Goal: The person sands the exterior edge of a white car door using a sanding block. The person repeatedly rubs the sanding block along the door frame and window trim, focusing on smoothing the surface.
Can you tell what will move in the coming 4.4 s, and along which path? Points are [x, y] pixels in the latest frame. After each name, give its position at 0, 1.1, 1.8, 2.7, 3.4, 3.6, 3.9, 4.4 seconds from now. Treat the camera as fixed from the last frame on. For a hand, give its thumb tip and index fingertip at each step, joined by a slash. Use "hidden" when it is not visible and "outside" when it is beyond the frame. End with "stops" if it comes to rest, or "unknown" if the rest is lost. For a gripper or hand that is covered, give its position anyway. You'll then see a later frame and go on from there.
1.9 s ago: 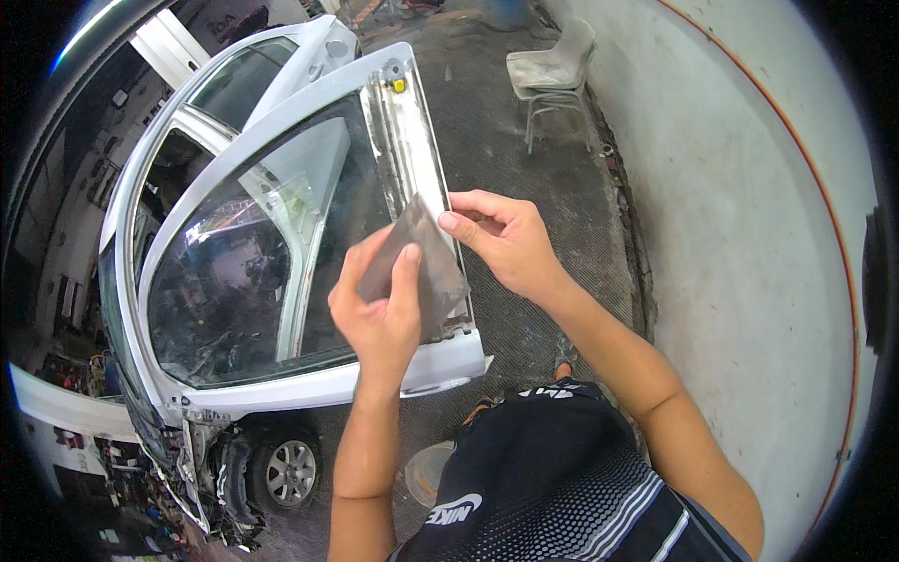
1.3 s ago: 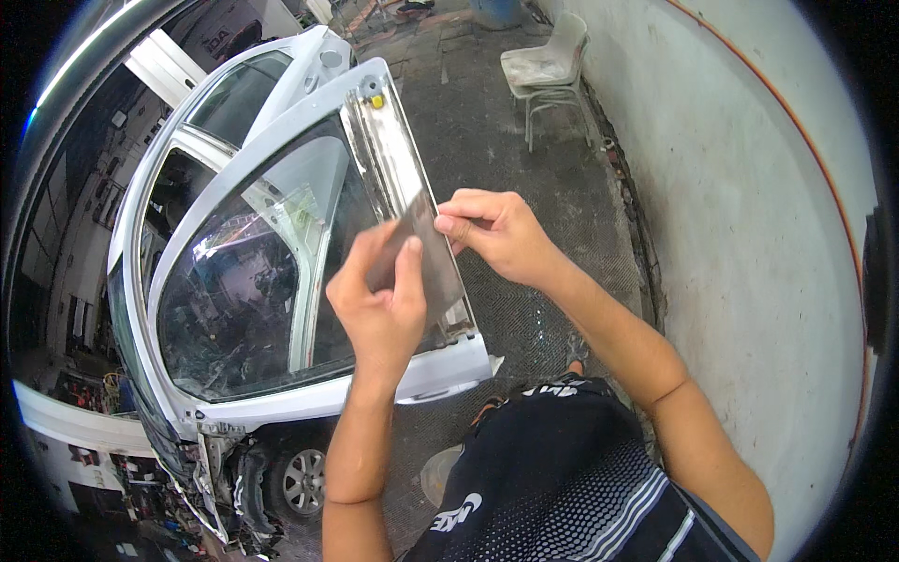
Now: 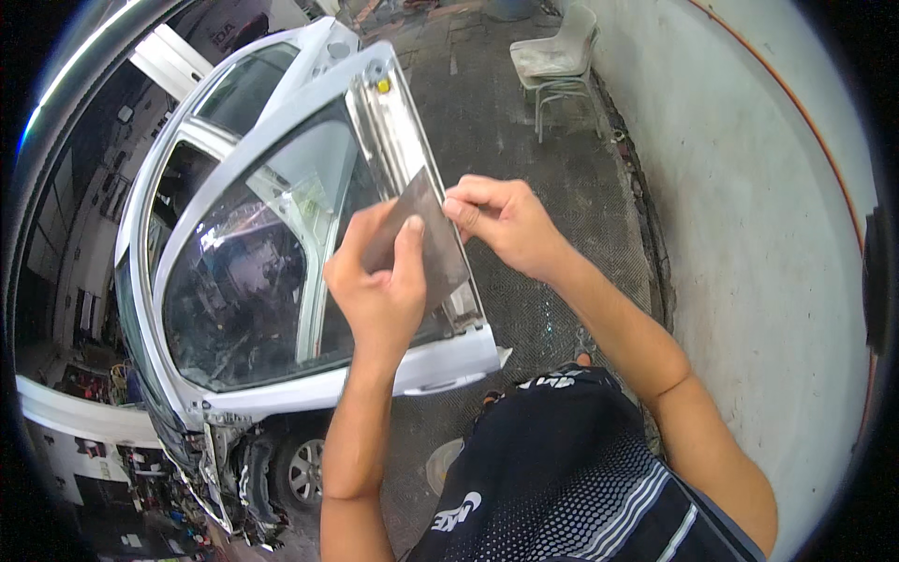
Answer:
flat gray sanding block: [419, 242] [417, 236] [416, 218] [411, 223] [406, 218] [353, 241] [400, 334] [430, 397]
left hand: [410, 216]/[400, 202] [406, 210]/[395, 195] [406, 203]/[398, 190] [405, 199]/[397, 187] [394, 188]/[385, 180] [336, 219]/[325, 208] [388, 323]/[373, 310] [420, 383]/[414, 371]
right hand: [444, 212]/[437, 219] [439, 205]/[435, 210] [441, 209]/[436, 216] [443, 205]/[436, 211] [444, 203]/[435, 209] [449, 204]/[442, 205] [451, 192]/[452, 188] [465, 180]/[477, 180]

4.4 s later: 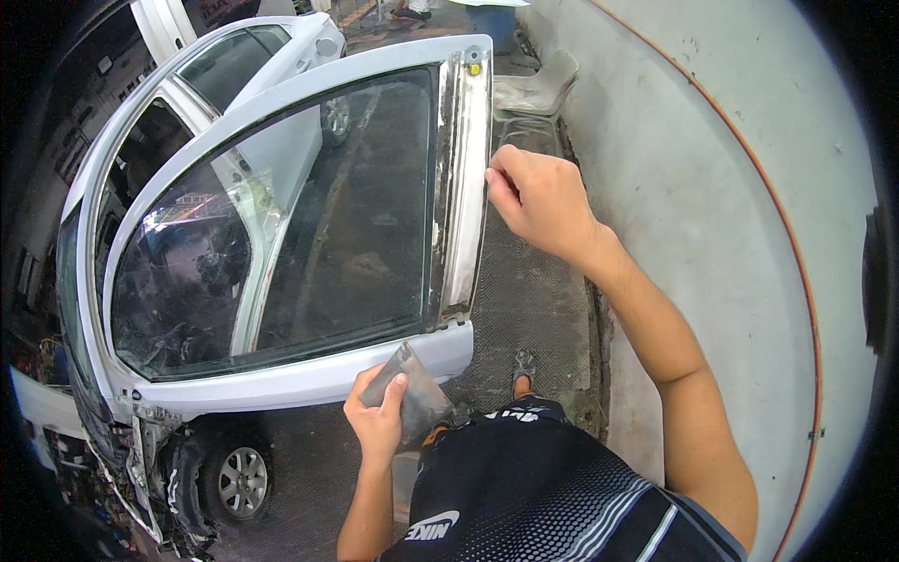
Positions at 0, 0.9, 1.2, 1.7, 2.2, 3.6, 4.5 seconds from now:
flat gray sanding block: [409, 393] [406, 404] [424, 402] [461, 413] [499, 401] [470, 240] [469, 219]
left hand: [401, 377]/[392, 366] [397, 390]/[388, 380] [418, 393]/[409, 384] [457, 403]/[443, 397] [492, 392]/[470, 385] [474, 214]/[464, 200] [462, 188]/[454, 174]
right hand: [493, 174]/[504, 176] [566, 194]/[558, 178] [544, 172]/[549, 141] [466, 158]/[448, 158] [462, 197]/[451, 165] [489, 185]/[479, 179] [482, 176]/[471, 182]

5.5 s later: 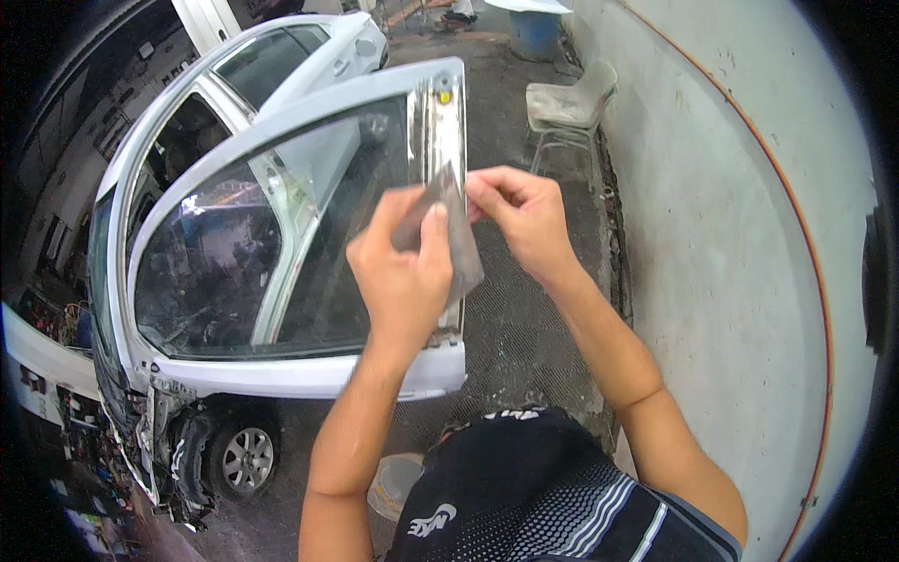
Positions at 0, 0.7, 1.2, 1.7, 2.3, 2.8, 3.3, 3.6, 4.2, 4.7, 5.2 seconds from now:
flat gray sanding block: [440, 236] [438, 235] [423, 227] [451, 321] [430, 299] [433, 278] [436, 270] [443, 250] [436, 263] [435, 254] [415, 321]
left hand: [435, 206]/[432, 193] [433, 204]/[427, 191] [421, 198]/[411, 186] [447, 306]/[436, 291] [426, 282]/[416, 267] [433, 258]/[428, 242] [434, 255]/[431, 242] [434, 246]/[430, 235] [432, 248]/[429, 238] [431, 241]/[425, 231] [407, 305]/[397, 293]
right hand: [469, 187]/[460, 185] [466, 190]/[458, 190] [481, 183]/[469, 181] [494, 297]/[490, 292] [471, 232]/[469, 222] [458, 245]/[452, 236] [460, 246]/[454, 237] [460, 242]/[453, 233] [460, 242]/[451, 233] [459, 242]/[448, 233] [474, 228]/[478, 224]

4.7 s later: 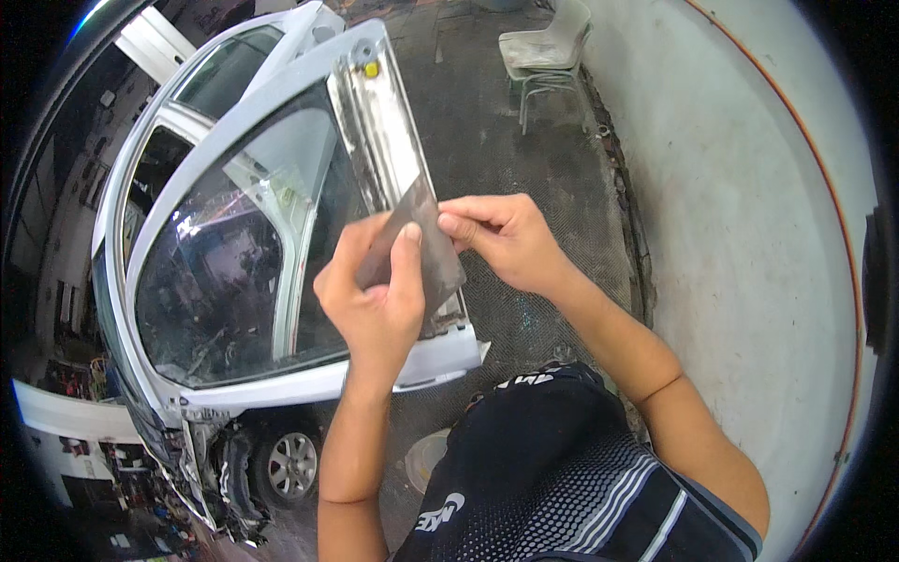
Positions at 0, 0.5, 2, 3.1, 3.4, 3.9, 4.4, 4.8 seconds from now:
flat gray sanding block: [414, 244] [409, 319] [416, 351] [423, 356] [422, 358] [421, 358] [421, 359] [441, 359]
left hand: [407, 231]/[398, 221] [397, 303]/[384, 292] [404, 341]/[394, 331] stops
right hand: [442, 223]/[430, 214] [454, 205]/[458, 200] [492, 238]/[497, 228] [450, 220]/[468, 217] [460, 216]/[474, 217] [456, 208]/[453, 199] [491, 216]/[494, 211] [543, 289]/[541, 272]

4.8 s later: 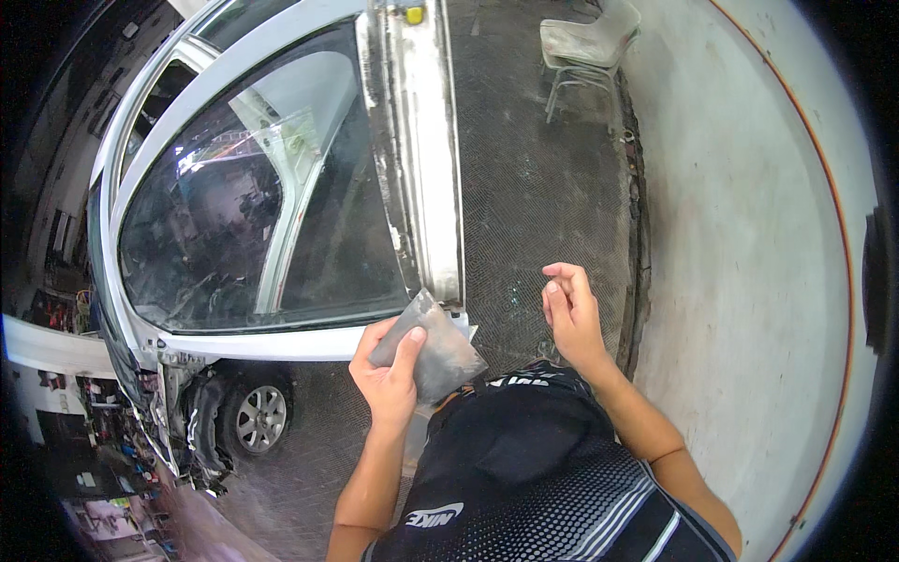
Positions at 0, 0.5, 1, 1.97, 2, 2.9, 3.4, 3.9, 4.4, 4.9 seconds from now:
flat gray sanding block: [428, 347] [505, 324] [482, 342] [441, 372] [439, 372] [418, 354] [450, 367] [491, 417] [448, 398] [394, 343]
left hand: [416, 332]/[408, 321] [506, 337]/[501, 320] [532, 347]/[530, 334] [426, 353]/[421, 342] [425, 354]/[420, 343] [399, 336]/[395, 326] [437, 355]/[428, 344] [478, 410]/[467, 405] [436, 388]/[423, 380] [386, 327]/[374, 310]
right hand: [545, 289]/[547, 271] [559, 296]/[556, 279] [547, 287]/[544, 264] [476, 185]/[496, 142] [471, 166]/[490, 124] [470, 83]/[495, 75] [426, 198]/[466, 95] [438, 282]/[443, 249] [485, 194]/[470, 169] [440, 150]/[459, 91]

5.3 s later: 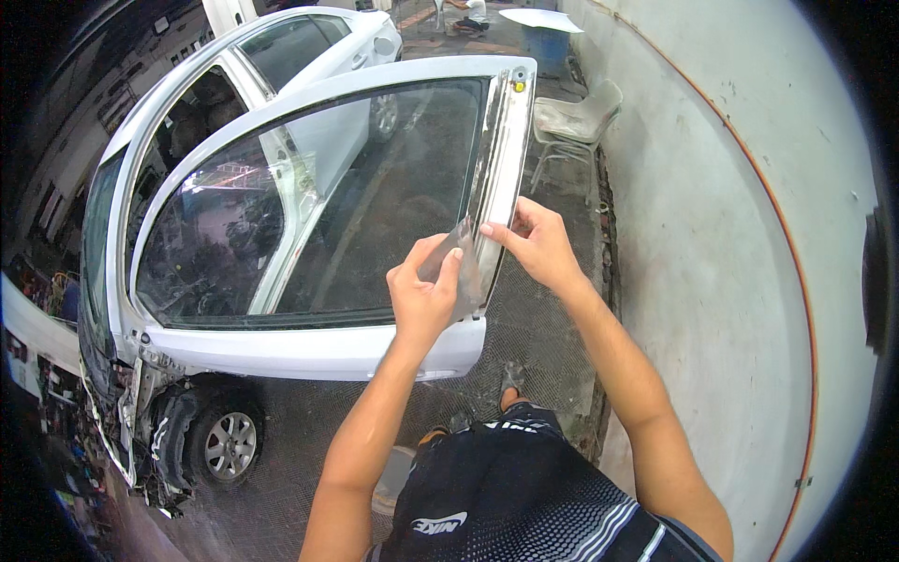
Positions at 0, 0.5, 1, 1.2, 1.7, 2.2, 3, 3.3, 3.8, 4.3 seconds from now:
flat gray sanding block: [452, 273] [456, 275] [468, 273] [468, 268] [464, 256] [455, 262] [455, 254] [461, 241] [458, 229] [455, 242]
left hand: [457, 253]/[449, 241] [457, 261]/[453, 249] [465, 257]/[464, 247] [467, 257]/[464, 246] [465, 246]/[463, 236] [462, 239]/[454, 231] [455, 233]/[452, 225] [459, 224]/[456, 216] [462, 209]/[454, 203] [458, 211]/[453, 202]
right hand: [486, 227]/[493, 217] [480, 232]/[490, 219] [484, 232]/[492, 221] [484, 227]/[491, 217] [484, 230]/[491, 217] [477, 229]/[485, 214] [473, 220]/[484, 204] [479, 218]/[489, 205] [480, 209]/[489, 201] [479, 205]/[488, 208]

